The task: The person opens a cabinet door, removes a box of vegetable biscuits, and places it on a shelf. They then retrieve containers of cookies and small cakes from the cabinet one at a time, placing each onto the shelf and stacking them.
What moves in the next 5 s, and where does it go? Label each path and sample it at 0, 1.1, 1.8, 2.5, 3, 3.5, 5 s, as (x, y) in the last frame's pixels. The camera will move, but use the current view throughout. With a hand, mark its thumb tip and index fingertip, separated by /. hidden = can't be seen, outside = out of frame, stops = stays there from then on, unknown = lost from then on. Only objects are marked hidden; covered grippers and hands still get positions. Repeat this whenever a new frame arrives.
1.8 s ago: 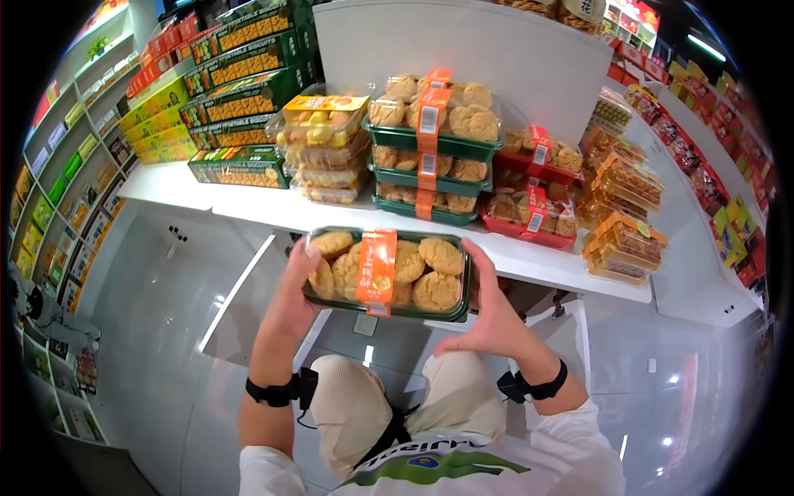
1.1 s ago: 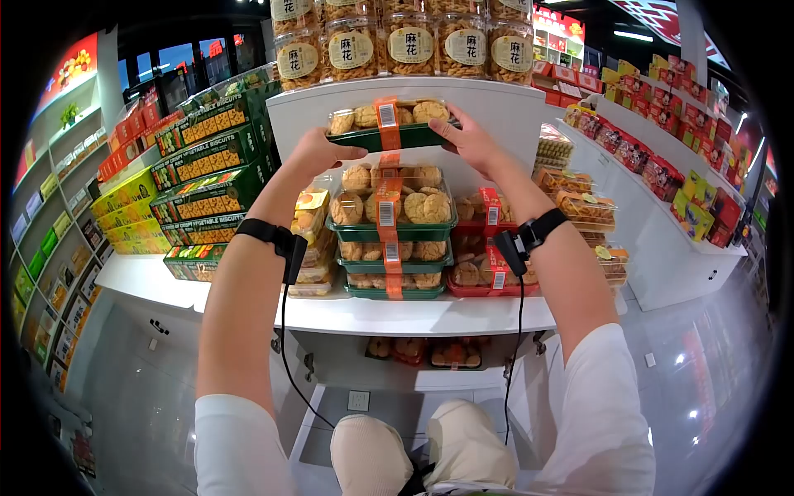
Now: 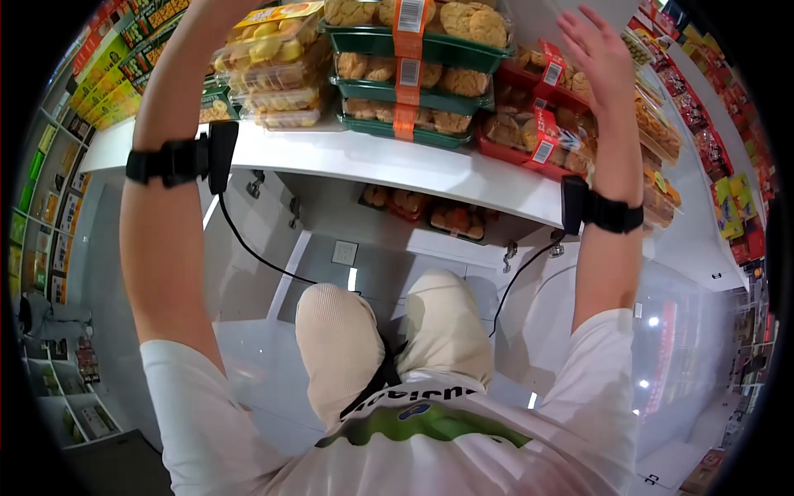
green cookie tray with orange band: (457, 221) (450, 223) (445, 242) (440, 250) (400, 250) (410, 257) (396, 254)
left hand: outside (387, 272)/(378, 252) (401, 282)/(391, 264) (434, 248)/(408, 246) (396, 230)/(392, 217) (387, 256)/(389, 231) (369, 305)/(315, 228)
right hand: (573, 23)/(580, 5) (453, 249)/(464, 211) (455, 252)/(467, 230) (455, 278)/(475, 231) (440, 222)/(438, 208) (454, 227)/(441, 211) (472, 268)/(462, 226)

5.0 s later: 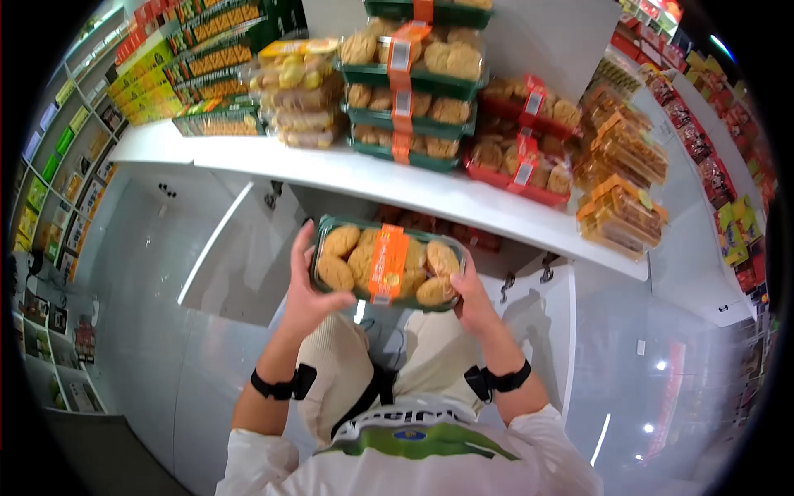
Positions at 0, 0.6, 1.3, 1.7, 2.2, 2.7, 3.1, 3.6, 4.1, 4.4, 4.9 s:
green cookie tray with orange band: (388, 264) outside (420, 12) stops
green cookie tray with orange band: hidden (382, 221) (382, 221) (382, 221) (382, 221) (382, 221) (382, 221) (381, 217) (355, 245) (352, 259) (334, 243)
left hand: (352, 290)/(316, 225) outside (382, 29)/(350, 0) (377, 42)/(350, 2) (319, 131)/(303, 113) (365, 249)/(356, 240) (362, 257)/(356, 253) (349, 261)/(347, 261) (345, 248)/(352, 258) (345, 249)/(355, 254) (321, 246)/(334, 242)
right hand: (450, 272)/(446, 238) outside (455, 16)/(508, 11) (448, 50)/(501, 12) (466, 187)/(471, 180) (385, 236)/(381, 241) (390, 235)/(389, 235) (386, 234)/(381, 238) (376, 267)/(373, 268) (379, 272)/(378, 273) (364, 259)/(370, 248)

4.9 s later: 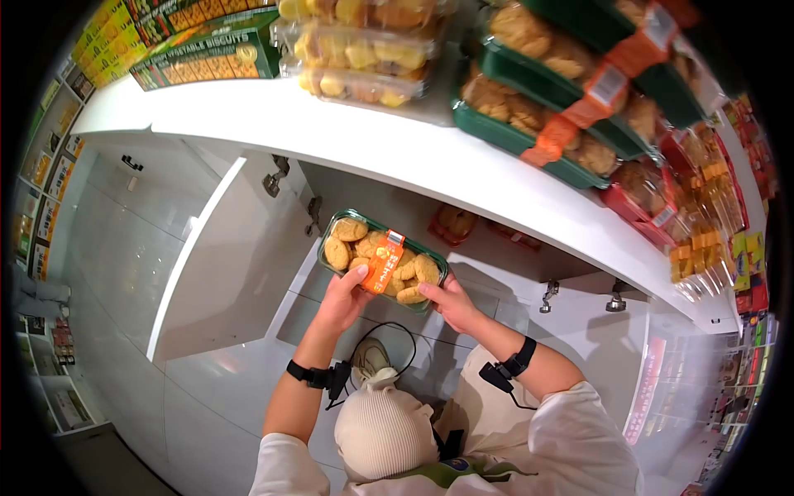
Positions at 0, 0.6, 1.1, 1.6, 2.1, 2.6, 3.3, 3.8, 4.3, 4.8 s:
green cookie tray with orange band: (382, 259) (455, 356) (539, 347) hidden hidden hidden hidden hidden hidden hidden
left hand: (358, 261)/(373, 251) (450, 271)/(461, 277) (413, 351)/(410, 288) unknown
right hand: (421, 281)/(422, 259) (503, 288)/(460, 283) (570, 345)/(536, 296) unknown

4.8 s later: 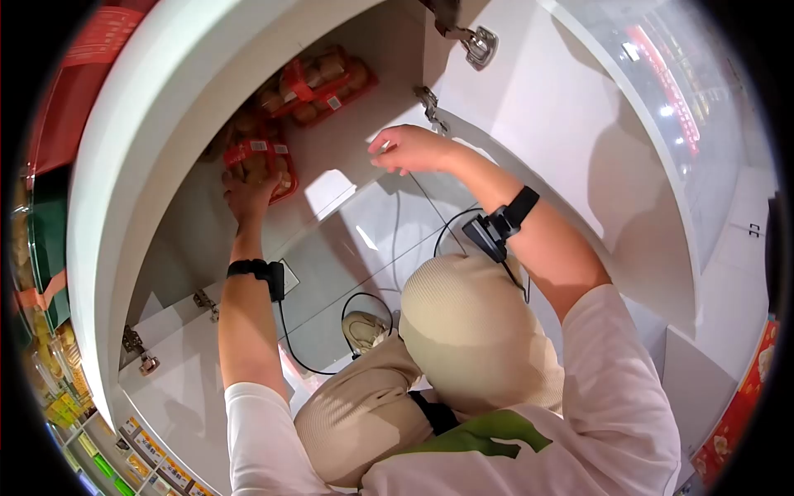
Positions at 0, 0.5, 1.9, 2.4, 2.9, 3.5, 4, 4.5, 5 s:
red cookie tray with red band: (262, 165) (249, 230) hidden hidden hidden hidden hidden hidden hidden
left hand: (279, 171)/(226, 169) (260, 242)/(222, 220) unknown
right hand: (373, 160)/(375, 152) (312, 175)/(324, 162) unknown

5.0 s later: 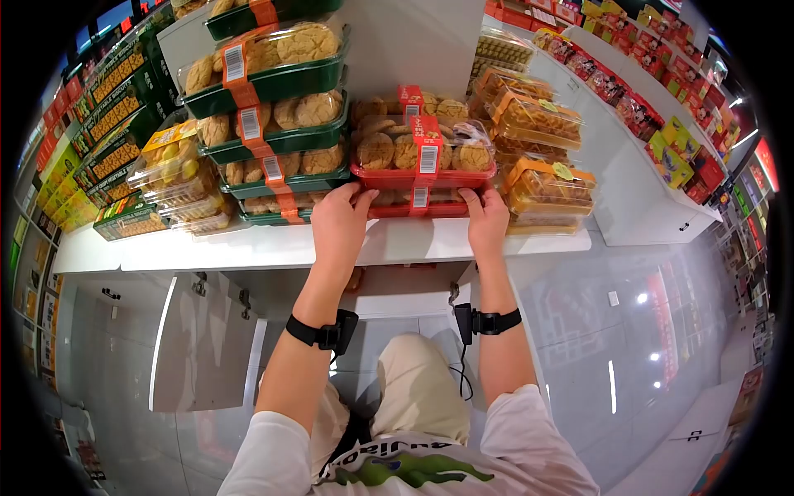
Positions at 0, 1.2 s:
left hand: (372, 190)/(363, 188) (308, 311)/(300, 309)
right hand: (463, 186)/(471, 176) (342, 267)/(348, 272)

